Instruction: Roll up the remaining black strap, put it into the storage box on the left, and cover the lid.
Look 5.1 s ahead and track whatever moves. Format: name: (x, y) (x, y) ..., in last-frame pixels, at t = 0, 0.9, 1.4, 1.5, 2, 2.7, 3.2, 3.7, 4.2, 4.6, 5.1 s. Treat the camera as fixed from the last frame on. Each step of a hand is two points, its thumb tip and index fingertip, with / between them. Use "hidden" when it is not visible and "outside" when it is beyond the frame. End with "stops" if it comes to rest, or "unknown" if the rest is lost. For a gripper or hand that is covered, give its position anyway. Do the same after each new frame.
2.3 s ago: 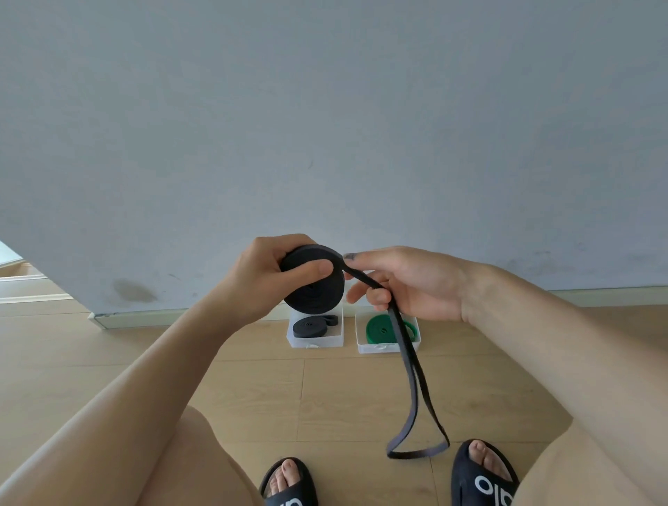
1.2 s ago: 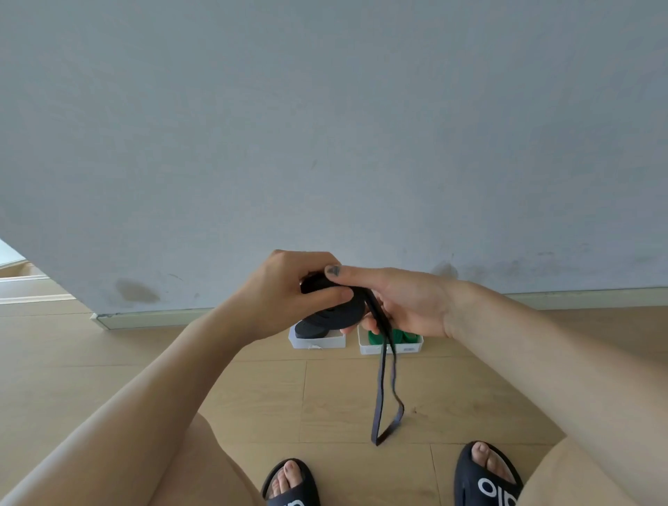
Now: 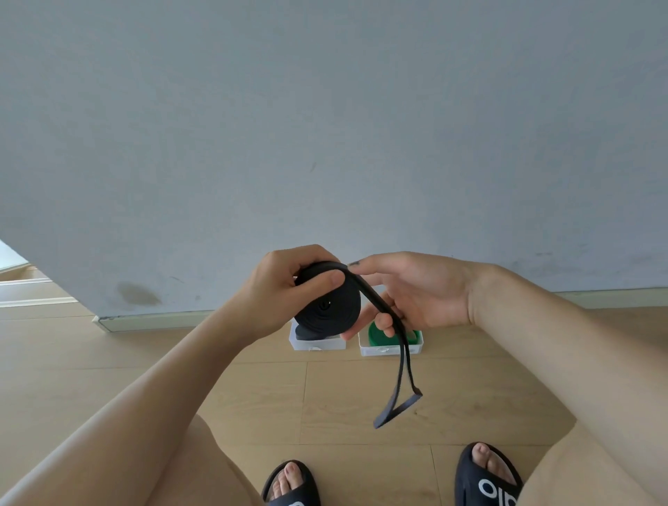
black rolled strap: (328, 299) (334, 309) (335, 311) (333, 302) (333, 307) (322, 287) (322, 312) (336, 313) (331, 300) (330, 300) (330, 308)
left hand: (336, 276)/(343, 276) (343, 293)/(339, 299) (345, 292)/(344, 299) (341, 279)/(345, 282) (342, 290)/(345, 292) (327, 251)/(333, 258) (341, 289)/(334, 294) (344, 301)/(342, 298) (337, 280)/(340, 279) (332, 274)/(338, 275) (341, 285)/(341, 285)
right hand: (345, 274)/(333, 296) (336, 274)/(336, 307) (336, 280)/(333, 312) (345, 273)/(333, 303) (343, 282)/(338, 306) (343, 255)/(329, 303) (334, 266)/(330, 313) (331, 279)/(333, 316) (343, 270)/(335, 304) (346, 264)/(335, 300) (343, 270)/(338, 303)

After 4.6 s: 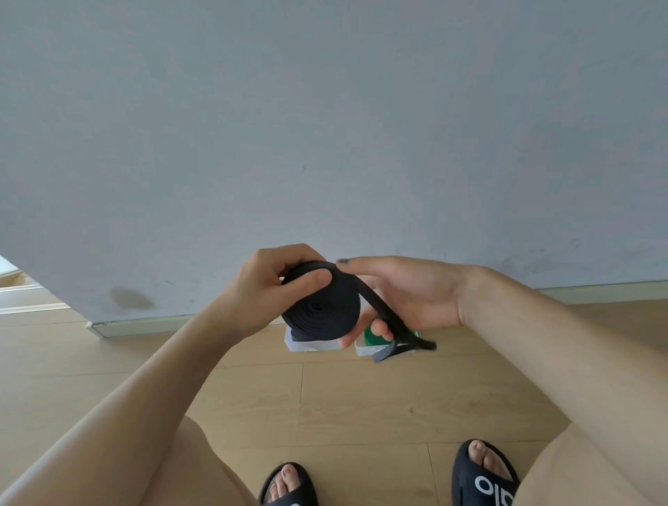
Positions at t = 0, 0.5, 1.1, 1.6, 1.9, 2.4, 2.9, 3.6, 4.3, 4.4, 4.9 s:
black rolled strap: (320, 302) (320, 310) (321, 306) (329, 310) (323, 302) (323, 320) (320, 320) (322, 329) (316, 311) (316, 323) (293, 285)
left hand: (322, 275)/(329, 276) (332, 286)/(332, 286) (328, 278)/(327, 284) (334, 292)/(337, 291) (325, 279)/(333, 281) (340, 300)/(334, 307) (332, 305)/(331, 298) (341, 302)/(339, 309) (326, 280)/(333, 280) (335, 295)/(338, 295) (291, 242)/(301, 254)
right hand: (336, 265)/(326, 301) (333, 271)/(330, 305) (327, 264)/(320, 313) (330, 271)/(325, 310) (336, 268)/(330, 302) (326, 285)/(330, 311) (326, 283)/(323, 316) (333, 290)/(336, 318) (339, 277)/(345, 306) (337, 288)/(345, 312) (347, 248)/(356, 269)

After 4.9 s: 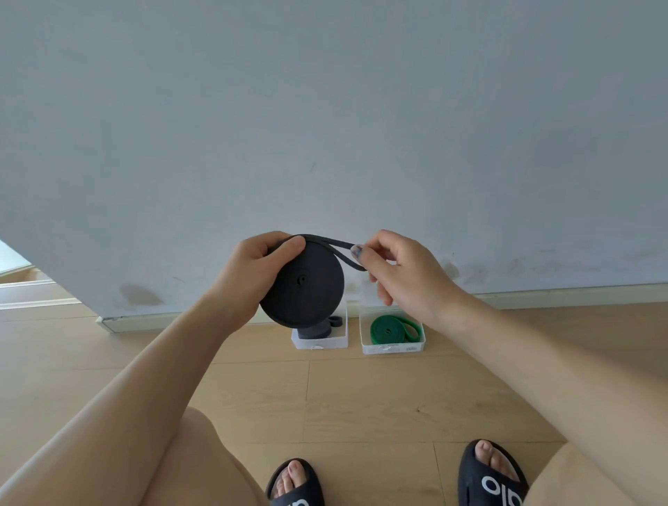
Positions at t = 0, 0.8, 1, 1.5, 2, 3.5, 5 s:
black rolled strap: (303, 282) (301, 272) (305, 267) (343, 262) (322, 302) (317, 319) (317, 322)
left hand: (301, 240)/(311, 251) (295, 229)/(307, 246) (300, 222)/(313, 239) (335, 225)/(342, 242) (311, 294)/(306, 301) (305, 341)/(296, 330) (315, 337)/(304, 326)
right hand: (357, 246)/(365, 267) (351, 250)/(349, 263) (366, 234)/(362, 249) (372, 248)/(376, 251) (345, 298)/(344, 300) (322, 327)/(332, 324) (321, 334)/(335, 322)

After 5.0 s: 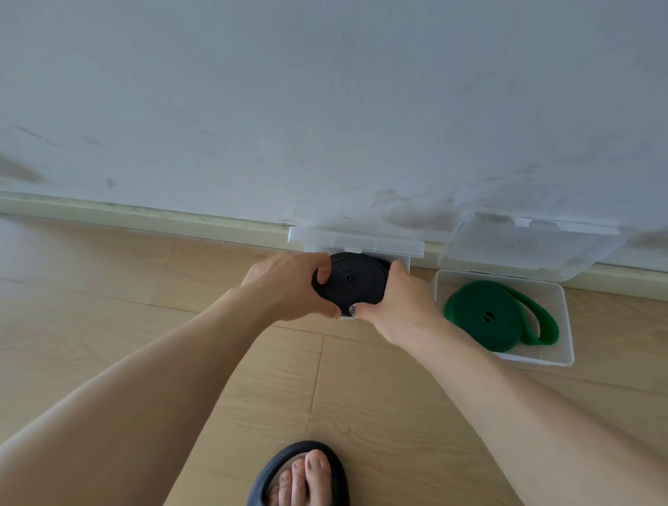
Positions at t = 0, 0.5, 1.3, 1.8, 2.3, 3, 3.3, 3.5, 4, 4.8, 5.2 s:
black rolled strap: (351, 282) (352, 280) (353, 289) (353, 289) (354, 308) (354, 309) (354, 306) (353, 304) (351, 301) hidden hidden
clear plastic storage box with red-bordered label: (354, 279) (354, 279) (354, 279) (353, 280) (353, 304) (353, 306) (353, 303) (351, 302) (351, 299) stops
left hand: (341, 309)/(321, 281) (339, 311)/(324, 282) (324, 304)/(318, 234) (333, 323)/(323, 266) (339, 323)/(348, 276) (347, 318)/(347, 277) (346, 314)/(322, 249) (348, 307)/(324, 250) (337, 302)/(329, 270) (331, 295)/(325, 269) (335, 310)/(331, 267)
right hand: (352, 303)/(383, 281) (353, 306)/(381, 293) (396, 298)/(392, 244) (367, 318)/(372, 245) (372, 321)/(362, 260) (359, 320)/(363, 264) (360, 319)/(379, 252) (359, 315)/(370, 272) (358, 304)/(367, 270) (356, 297)/(371, 265) (357, 296)/(367, 267)

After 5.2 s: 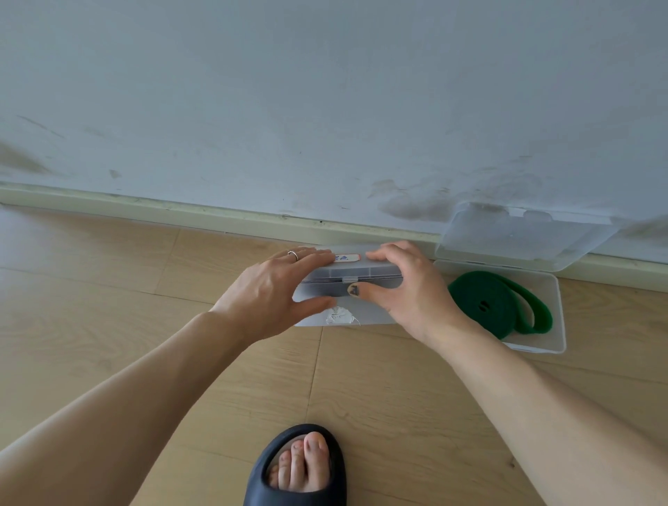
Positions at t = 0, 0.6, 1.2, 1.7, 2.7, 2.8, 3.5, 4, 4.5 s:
left hand: (333, 298)/(329, 257) (321, 293)/(323, 254) (321, 294)/(316, 253) (329, 318)/(313, 264) (314, 316)/(305, 255) (315, 315)/(304, 258) (331, 281)/(314, 256) (333, 272)/(307, 262) (334, 275)/(307, 265)
right hand: (354, 285)/(364, 257) (356, 285)/(366, 256) (355, 281)/(367, 255) (346, 289)/(368, 254) (380, 310)/(369, 254) (381, 312)/(367, 255) (374, 310)/(365, 255) (377, 303)/(361, 255) (369, 307)/(354, 254)

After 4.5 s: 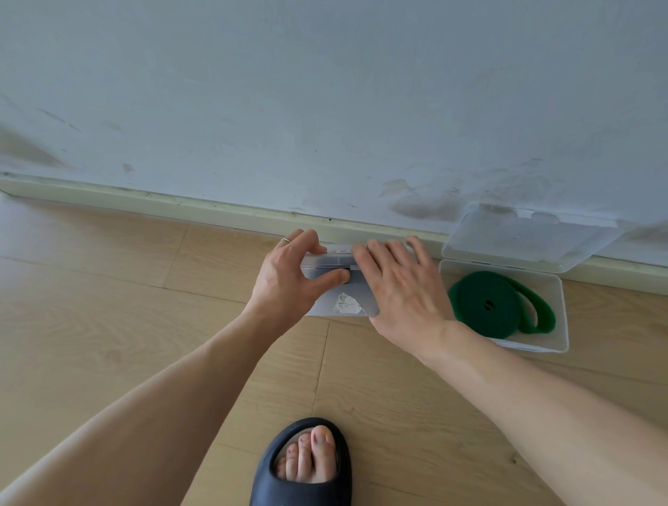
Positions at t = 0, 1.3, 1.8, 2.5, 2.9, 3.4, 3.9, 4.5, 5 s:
clear plastic storage box with red-bordered label: (351, 280) (353, 282) (356, 280) (357, 282) (357, 284) (356, 284) (355, 279) (361, 281) (372, 268)
left hand: (344, 272)/(317, 262) (333, 298)/(317, 258) (343, 298)/(323, 254) (353, 306)/(335, 256) (359, 290)/(342, 263) (353, 269)/(353, 258) (352, 268)/(346, 254) (333, 295)/(313, 244) (337, 295)/(320, 256)
right hand: (376, 305)/(363, 252) (363, 298)/(382, 254) (365, 299)/(382, 256) (359, 304)/(381, 255) (365, 299)/(380, 258) (367, 297)/(377, 260) (367, 299)/(377, 255) (384, 271)/(404, 248) (409, 302)/(408, 267)

